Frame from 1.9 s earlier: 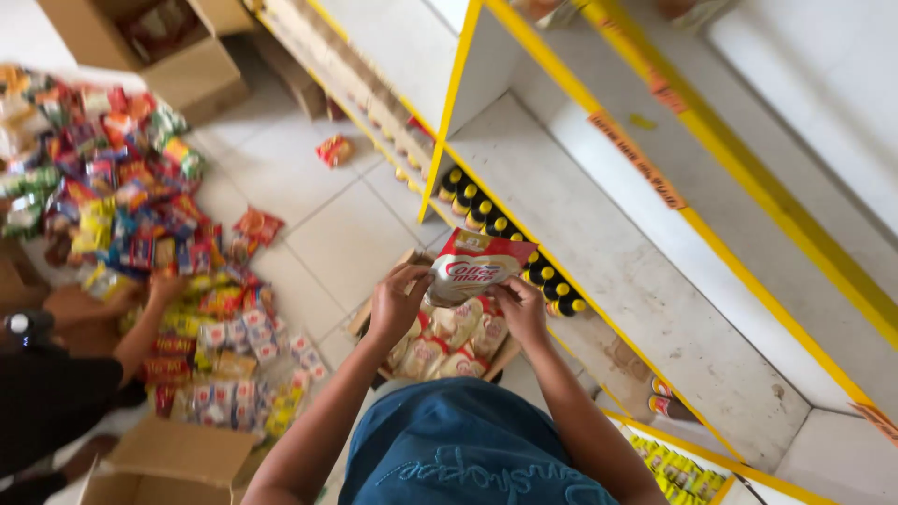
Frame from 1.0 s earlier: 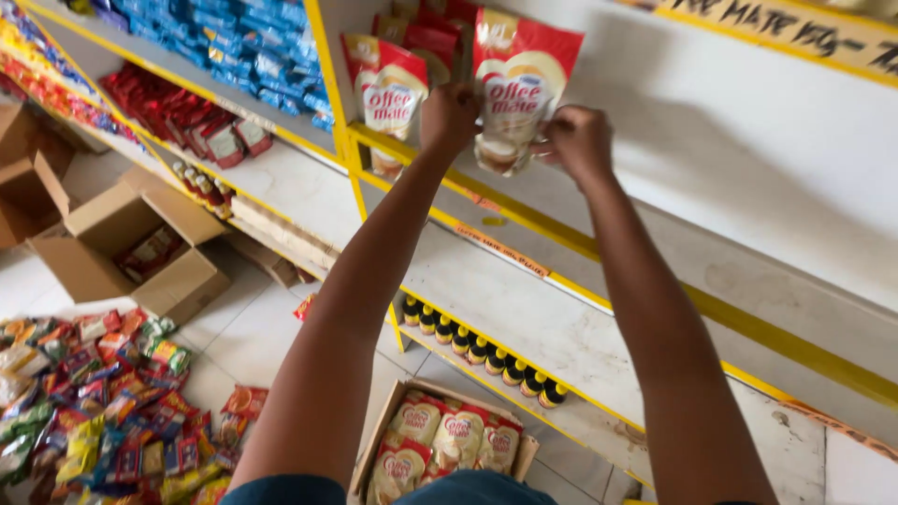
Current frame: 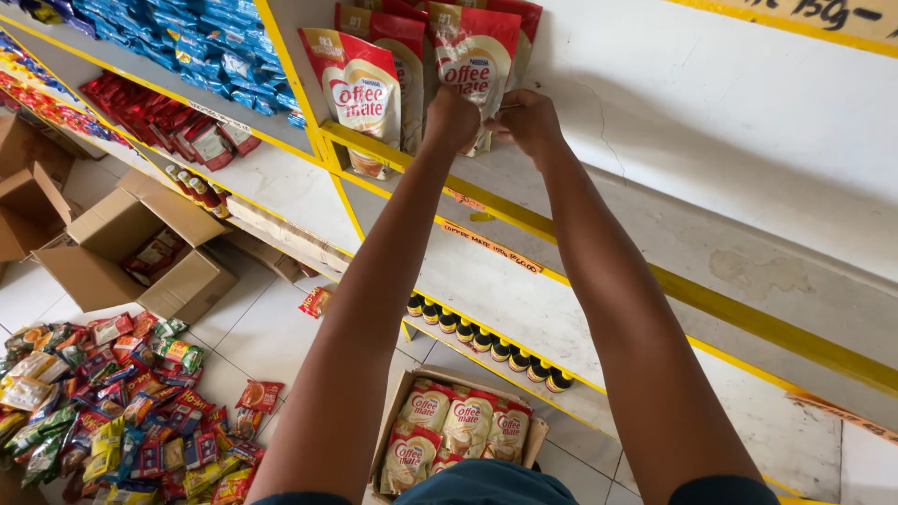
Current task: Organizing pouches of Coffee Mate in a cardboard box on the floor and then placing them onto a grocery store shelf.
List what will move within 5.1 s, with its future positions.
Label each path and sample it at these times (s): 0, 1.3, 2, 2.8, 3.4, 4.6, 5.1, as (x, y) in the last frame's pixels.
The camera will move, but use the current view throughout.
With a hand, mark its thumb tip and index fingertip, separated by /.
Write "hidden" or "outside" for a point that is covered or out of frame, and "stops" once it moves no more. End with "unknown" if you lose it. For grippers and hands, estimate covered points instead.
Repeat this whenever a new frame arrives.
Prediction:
red and cream Coffee Mate pouch: hidden (436, 423) (436, 423) (455, 421) (453, 424) (420, 409) (379, 369)
left hand: (466, 108)/(461, 101) (369, 409)/(378, 396) (422, 448)/(424, 450) (451, 440)/(437, 433) (445, 436)/(443, 434) (407, 434)/(406, 437) (352, 407)/(350, 402)
right hand: (495, 114)/(495, 108) (461, 334)/(457, 332) (449, 428)/(449, 429) (459, 438)/(458, 437) (468, 446)/(464, 447) (446, 422)/(445, 421) (409, 374)/(410, 371)

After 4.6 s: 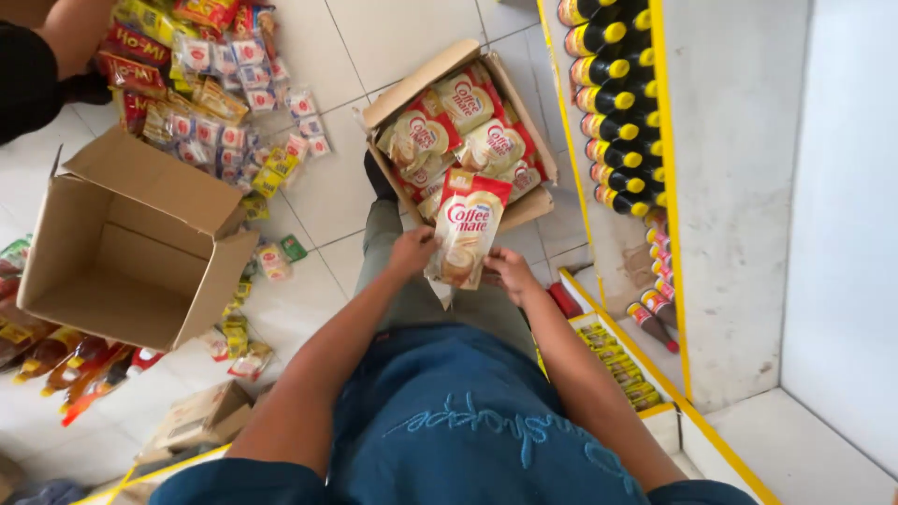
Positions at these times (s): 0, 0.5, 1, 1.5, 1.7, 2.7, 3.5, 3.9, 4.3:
red and cream Coffee Mate pouch: (467, 229) (514, 201) (786, 326) hidden outside outside hidden hidden hidden
left hand: (439, 244)/(434, 243) (461, 234)/(459, 221) (707, 371)/(731, 351) unknown
right hand: (485, 262)/(482, 259) (534, 229)/(536, 225) (745, 342)/(757, 317) outside outside outside unknown

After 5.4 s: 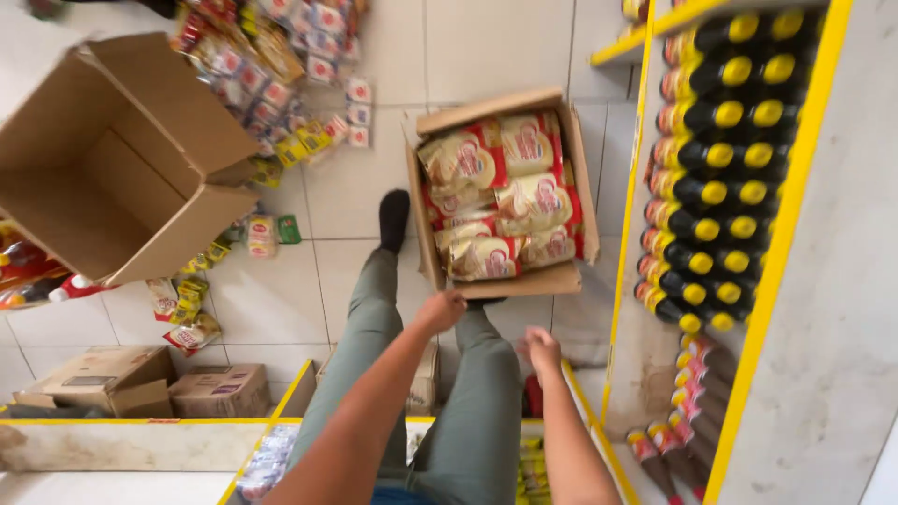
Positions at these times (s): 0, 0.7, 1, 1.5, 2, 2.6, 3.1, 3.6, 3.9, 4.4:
large Coffee Mate pouch: (463, 161) (463, 161) (506, 172) (508, 176) (553, 153) (530, 172) stops
red and cream Coffee Mate pouch: (460, 201) (460, 201) (460, 201) (460, 201) (460, 201) (487, 222) (465, 238) (472, 238) (495, 236) (543, 266)
left hand: (462, 301)/(459, 298) (474, 172)/(470, 165) (478, 177)/(474, 161) (479, 175)/(480, 171) (524, 162)/(528, 160) (468, 234)/(475, 236) (466, 254)/(472, 251) (466, 242)/(476, 244) (465, 241)/(468, 244) (495, 266)/(491, 261)
right hand: (529, 332)/(525, 328) (502, 223)/(500, 218) (494, 219)/(495, 216) (489, 217)/(487, 216) (537, 207)/(538, 205) (489, 219)/(489, 217) (477, 223)/(477, 225) (489, 247)/(489, 244) (508, 257)/(508, 258) (552, 297)/(552, 288)

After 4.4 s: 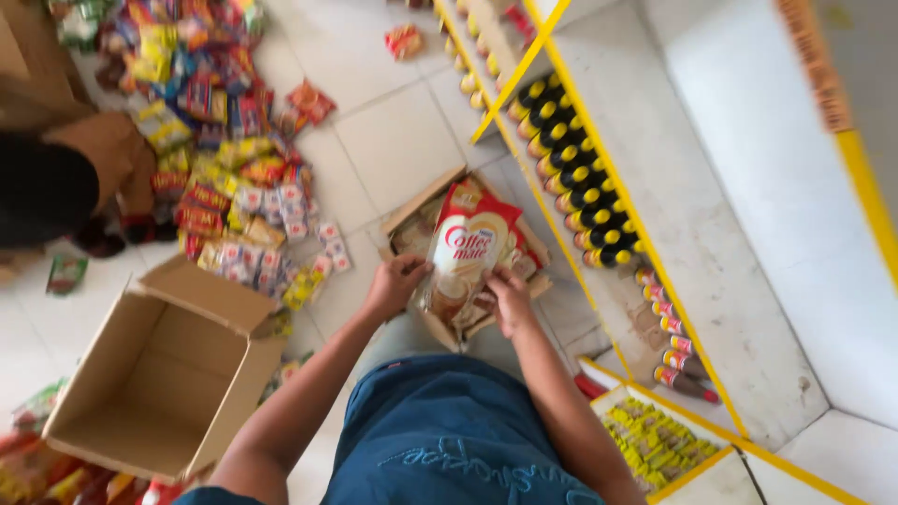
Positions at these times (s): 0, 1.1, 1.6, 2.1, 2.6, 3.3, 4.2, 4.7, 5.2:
red and cream Coffee Mate pouch: (467, 252) outside outside outside outside hidden hidden hidden hidden
large Coffee Mate pouch: (459, 251) (459, 251) (459, 251) (459, 251) (459, 251) (459, 251) (459, 251) (450, 238) (469, 225)
large Coffee Mate pouch: hidden hidden hidden hidden hidden hidden (437, 255) (453, 265) (454, 267)
left hand: (428, 264)/(425, 265) outside outside outside outside (389, 166)/(391, 177) (432, 283)/(430, 285) (444, 278)/(440, 267) (444, 282)/(443, 278)
right hand: (486, 271)/(484, 266) outside outside outside outside (667, 164)/(661, 156) (474, 288)/(478, 287) (477, 276)/(478, 278) (498, 244)/(498, 245)

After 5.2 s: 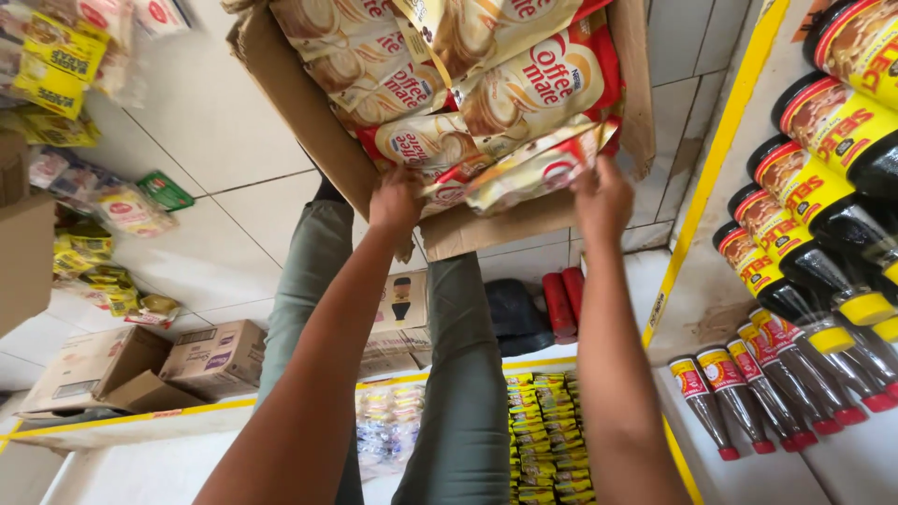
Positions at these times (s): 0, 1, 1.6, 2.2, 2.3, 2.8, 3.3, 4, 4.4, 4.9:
large Coffee Mate pouch: (540, 166) outside stops
large Coffee Mate pouch: (456, 180) (581, 60) (582, 92) stops
red and cream Coffee Mate pouch: (418, 143) (418, 143) (428, 159) (442, 194) (446, 208) (472, 301) outside hidden hidden hidden
left hand: (426, 201)/(424, 187) (524, 89)/(515, 66) (447, 186)/(453, 180) (422, 217)/(428, 219) (416, 225)/(424, 229) (415, 353)/(414, 336) unknown
right hand: (586, 168)/(586, 169) (488, 202)/(493, 196) (450, 159)/(444, 129) (481, 192)/(481, 190) (489, 208)/(490, 204) (540, 353)/(539, 352) outside unknown

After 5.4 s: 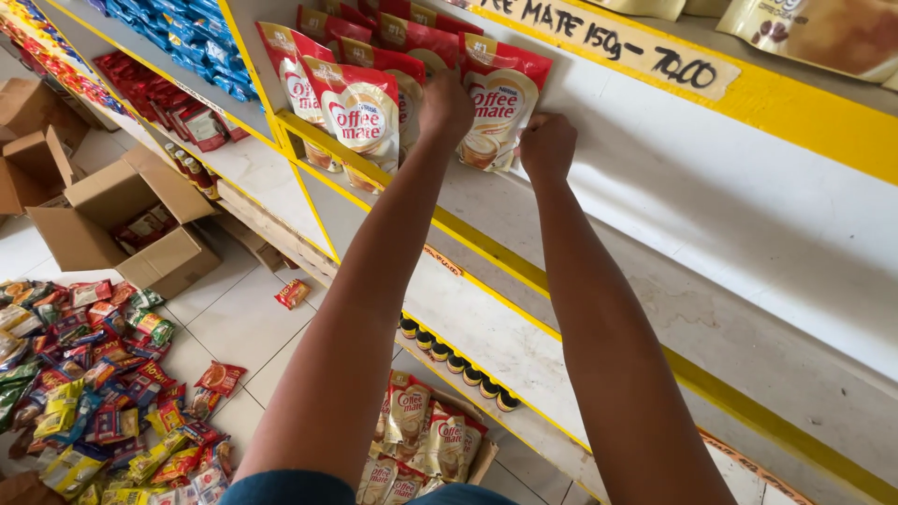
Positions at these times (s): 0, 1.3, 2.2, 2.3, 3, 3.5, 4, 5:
red and cream Coffee Mate pouch: (495, 105) (502, 82) hidden hidden hidden hidden hidden hidden
red and cream Coffee Mate pouch: hidden hidden (444, 444) (444, 444) (444, 444) (446, 447) (463, 467) (428, 444)
left hand: (462, 89)/(460, 86) (479, 107)/(483, 90) (329, 371)/(350, 358) (321, 383)/(340, 372) (419, 467)/(428, 464) (463, 473)/(472, 470) (486, 482)/(488, 479) (410, 452)/(423, 451)
right hand: (523, 127)/(520, 138) (529, 118)/(522, 124) (463, 233)/(466, 219) (460, 281)/(464, 275) (435, 455)/(432, 455) (454, 436)/(451, 435) (457, 440)/(456, 442) (442, 437)/(443, 438)

